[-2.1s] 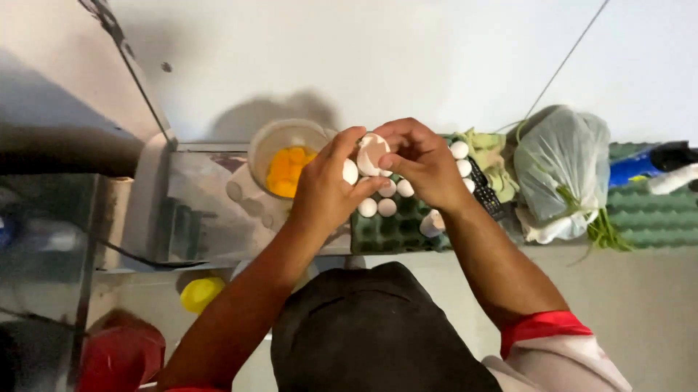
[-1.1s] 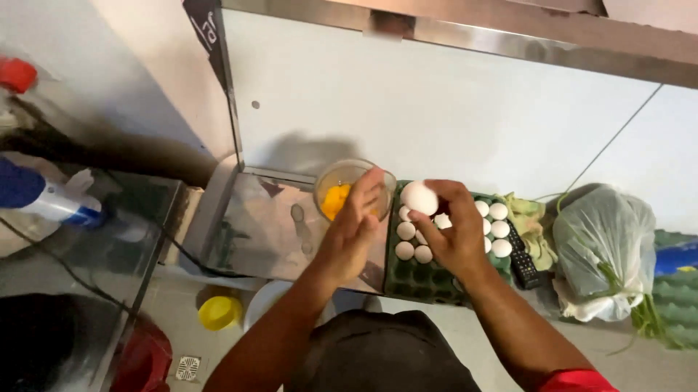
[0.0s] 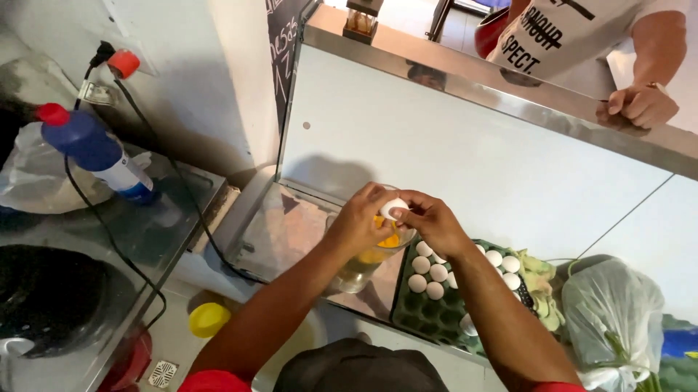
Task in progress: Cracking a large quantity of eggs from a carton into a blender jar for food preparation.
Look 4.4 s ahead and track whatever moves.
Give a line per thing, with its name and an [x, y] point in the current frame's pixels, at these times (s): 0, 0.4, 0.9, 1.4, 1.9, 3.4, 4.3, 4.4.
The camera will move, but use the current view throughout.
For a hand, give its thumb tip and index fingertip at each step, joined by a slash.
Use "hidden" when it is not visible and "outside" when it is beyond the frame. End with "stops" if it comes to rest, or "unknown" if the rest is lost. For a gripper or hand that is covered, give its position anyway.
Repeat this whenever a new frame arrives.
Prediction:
white egg: [395, 209] [394, 209] [393, 207] [442, 218] [498, 279] [507, 305] [501, 312] [500, 313]
left hand: [386, 225]/[400, 196] [383, 223]/[397, 196] [366, 221]/[387, 206] [431, 238]/[429, 211] [480, 298]/[484, 270] [504, 314]/[497, 301] [500, 327]/[490, 309] [496, 328]/[491, 309]
right hand: [389, 211]/[388, 195] [388, 213]/[386, 194] [400, 224]/[395, 196] [431, 235]/[438, 207] [498, 321]/[500, 300] [490, 327]/[498, 313] [485, 329]/[494, 304] [483, 329]/[492, 306]

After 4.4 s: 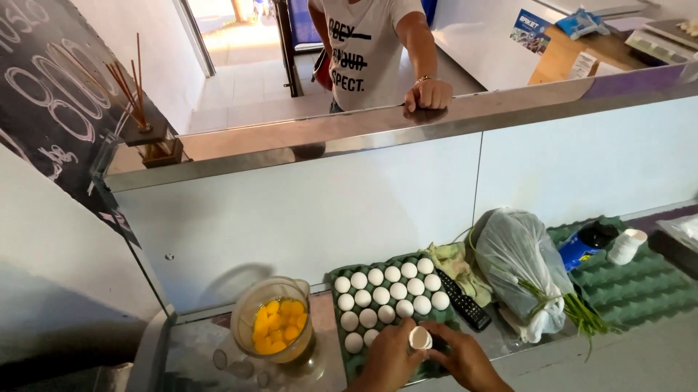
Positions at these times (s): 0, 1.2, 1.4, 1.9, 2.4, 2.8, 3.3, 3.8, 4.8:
white egg: [371, 338] hidden hidden [347, 338] [294, 319] [267, 311] [259, 311] [257, 302] [412, 338]
white egg: [353, 342] [353, 342] [354, 342] [333, 390] [247, 347] [253, 324] [248, 321] [245, 322] [269, 317]
left hand: [427, 352]/[415, 335] [353, 364]/[348, 335] [352, 362]/[350, 329] [328, 390]/[335, 369] [263, 346]/[258, 325] [264, 327]/[263, 297] [251, 326]/[255, 301] [254, 327]/[246, 304] [295, 310]/[272, 287]
right hand: [424, 355]/[421, 325] [370, 362]/[362, 335] [368, 348]/[363, 333] [348, 351]/[346, 330] [291, 335]/[297, 305] [273, 309]/[266, 297] [268, 316]/[259, 301] [273, 309]/[269, 284] [421, 353]/[409, 324]

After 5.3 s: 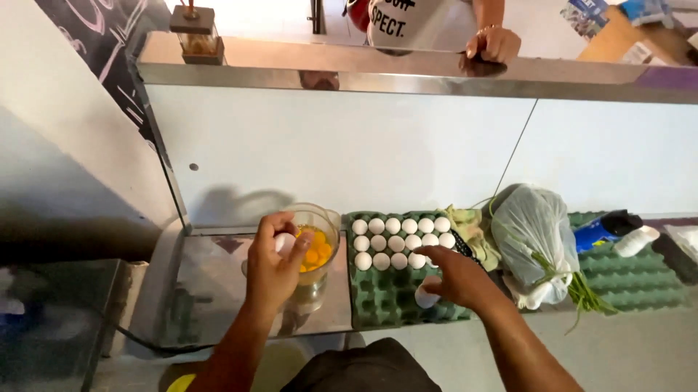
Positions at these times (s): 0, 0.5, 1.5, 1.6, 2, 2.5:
white egg: [285, 244] [340, 229] [311, 225] [309, 224] [304, 225] [321, 214]
left hand: [313, 236]/[294, 219] [292, 253]/[285, 210] [309, 236]/[312, 214] [306, 236]/[310, 213] [289, 240]/[303, 219] [321, 239]/[310, 217]
right hand: [422, 292]/[412, 253] [330, 246]/[330, 212] [304, 232]/[300, 226] [302, 232]/[297, 225] [312, 233]/[303, 212] [325, 221]/[333, 202]

